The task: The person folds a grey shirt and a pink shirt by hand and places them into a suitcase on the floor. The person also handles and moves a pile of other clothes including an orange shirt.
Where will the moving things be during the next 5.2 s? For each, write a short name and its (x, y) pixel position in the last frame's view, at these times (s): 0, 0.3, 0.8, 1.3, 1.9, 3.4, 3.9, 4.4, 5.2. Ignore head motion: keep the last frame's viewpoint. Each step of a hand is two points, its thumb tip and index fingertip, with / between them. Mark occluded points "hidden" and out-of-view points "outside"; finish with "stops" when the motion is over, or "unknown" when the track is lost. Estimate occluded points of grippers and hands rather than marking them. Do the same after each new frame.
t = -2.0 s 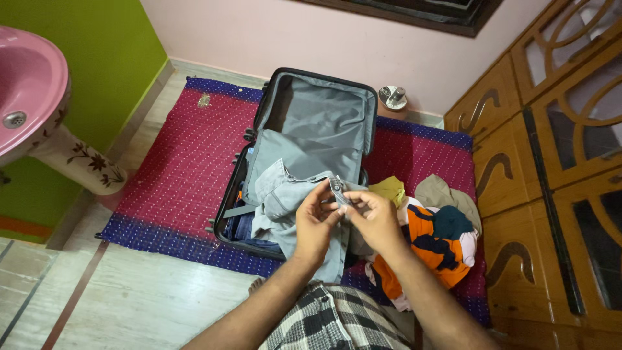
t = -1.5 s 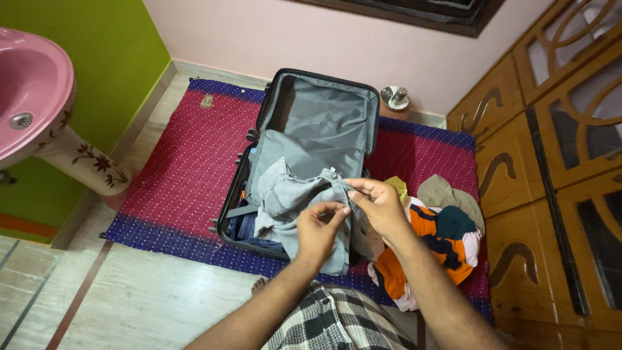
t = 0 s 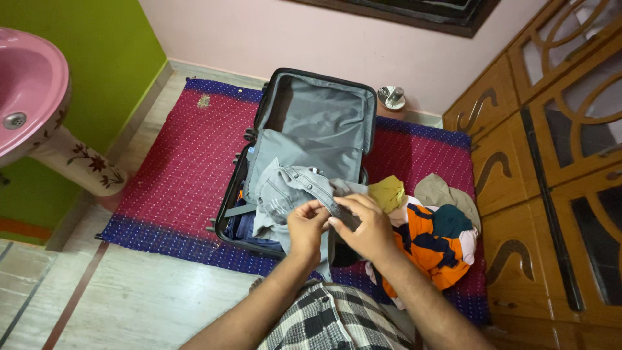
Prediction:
grey button-up shirt: (299, 202) (301, 202) (303, 205) (302, 205) (302, 203) (303, 204) (309, 203) stops
left hand: (329, 209)/(329, 204) (334, 209)/(336, 204) (338, 213)/(336, 205) (338, 211)/(337, 205) (334, 209)/(336, 206) (345, 218)/(341, 213) (326, 203)/(332, 208) (325, 200)/(329, 200) (340, 219)/(338, 207)
right hand: (331, 220)/(336, 198) (338, 218)/(340, 197) (348, 208)/(347, 204) (349, 208)/(344, 205) (344, 216)/(342, 206) (357, 201)/(351, 199) (347, 214)/(344, 202) (345, 219)/(346, 207) (363, 197)/(362, 196)

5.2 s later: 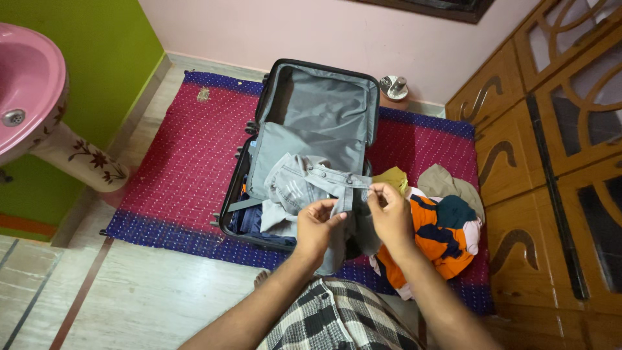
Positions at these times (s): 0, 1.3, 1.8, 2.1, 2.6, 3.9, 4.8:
grey button-up shirt: (316, 197) (314, 196) (313, 195) (312, 196) (308, 194) (307, 190) (303, 190)
left hand: (345, 215)/(342, 203) (325, 194)/(329, 197) (321, 191)/(324, 197) (326, 194)/(328, 199) stops
right hand: (368, 193)/(367, 191) (363, 195)/(356, 193) (354, 206)/(346, 184) (348, 194)/(351, 169) (337, 195)/(341, 173) (340, 194)/(350, 181) (333, 197)/(346, 186)

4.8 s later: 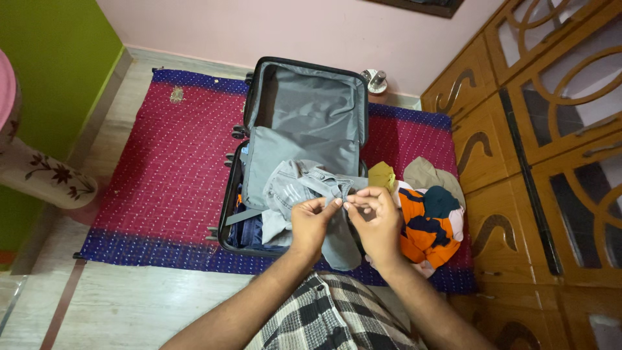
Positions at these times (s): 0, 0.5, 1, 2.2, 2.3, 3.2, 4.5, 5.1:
left hand: (339, 201)/(341, 207) (340, 203)/(341, 213) (345, 208)/(344, 222) (347, 205)/(343, 208) (348, 205)/(344, 210) (352, 214)/(356, 215) (343, 207)/(339, 223) (336, 199)/(337, 198)
right hand: (348, 205)/(360, 195) (347, 208)/(358, 196) (351, 210)/(362, 200) (360, 208)/(381, 197) (359, 208)/(381, 197) (365, 212)/(364, 206) (351, 214)/(358, 201) (352, 212)/(353, 205)

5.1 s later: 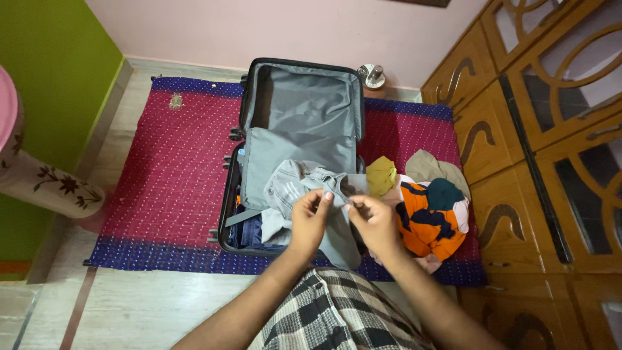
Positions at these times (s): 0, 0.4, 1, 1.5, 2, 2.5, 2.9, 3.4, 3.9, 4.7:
left hand: (331, 195)/(332, 194) (353, 211)/(344, 197) (337, 203)/(340, 205) (339, 204)/(341, 203) (338, 200)/(339, 206) (339, 204)/(338, 201) stops
right hand: (348, 208)/(349, 201) (356, 186)/(353, 180) (359, 203)/(351, 167) (351, 222)/(345, 172) (354, 206)/(355, 201) (354, 205)/(352, 201) (353, 208)/(353, 201) (352, 211)/(353, 203) (355, 208)/(354, 202) (349, 213)/(350, 205)

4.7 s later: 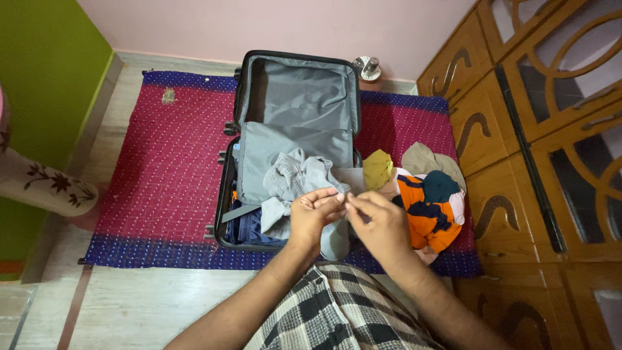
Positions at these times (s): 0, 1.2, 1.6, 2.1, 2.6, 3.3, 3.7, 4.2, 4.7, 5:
grey button-up shirt: (311, 192) (310, 192) (310, 192) (315, 192) (315, 192) (322, 195) (323, 196) (325, 196) (328, 198) (332, 198)
left hand: (339, 198)/(337, 191) (343, 205)/(342, 196) (343, 204)/(322, 187) (338, 201)/(318, 190) (358, 215)/(336, 198) (344, 201)/(350, 203) (347, 198)/(347, 205) (341, 196)/(354, 207) (356, 206)/(358, 205) (357, 202)/(360, 205)
right hand: (349, 207)/(349, 199) (351, 209)/(351, 206) (354, 208)/(352, 208) (356, 203)/(352, 201) (362, 188)/(356, 189) (358, 181)/(352, 177) (356, 189)/(363, 183) (356, 209)/(364, 195) (370, 203)/(365, 200) (372, 201)/(366, 198)

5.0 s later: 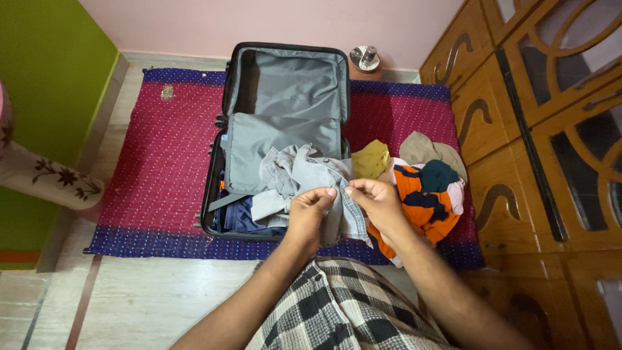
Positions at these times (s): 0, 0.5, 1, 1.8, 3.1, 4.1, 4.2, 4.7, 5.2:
left hand: (334, 191)/(337, 194) (338, 194)/(338, 196) (335, 192)/(339, 202) (336, 195)/(341, 198) (340, 197)/(342, 205) (343, 198)/(342, 205) (345, 200)/(345, 205) (341, 195)/(341, 205) (340, 199)/(346, 205)
right hand: (350, 191)/(345, 187) (348, 195)/(345, 189) (350, 191)/(350, 187) (343, 203)/(345, 197) (347, 203)/(347, 195) (353, 202)/(350, 196) (354, 202)/(351, 197) (358, 199)/(350, 195) (348, 205)/(350, 199)

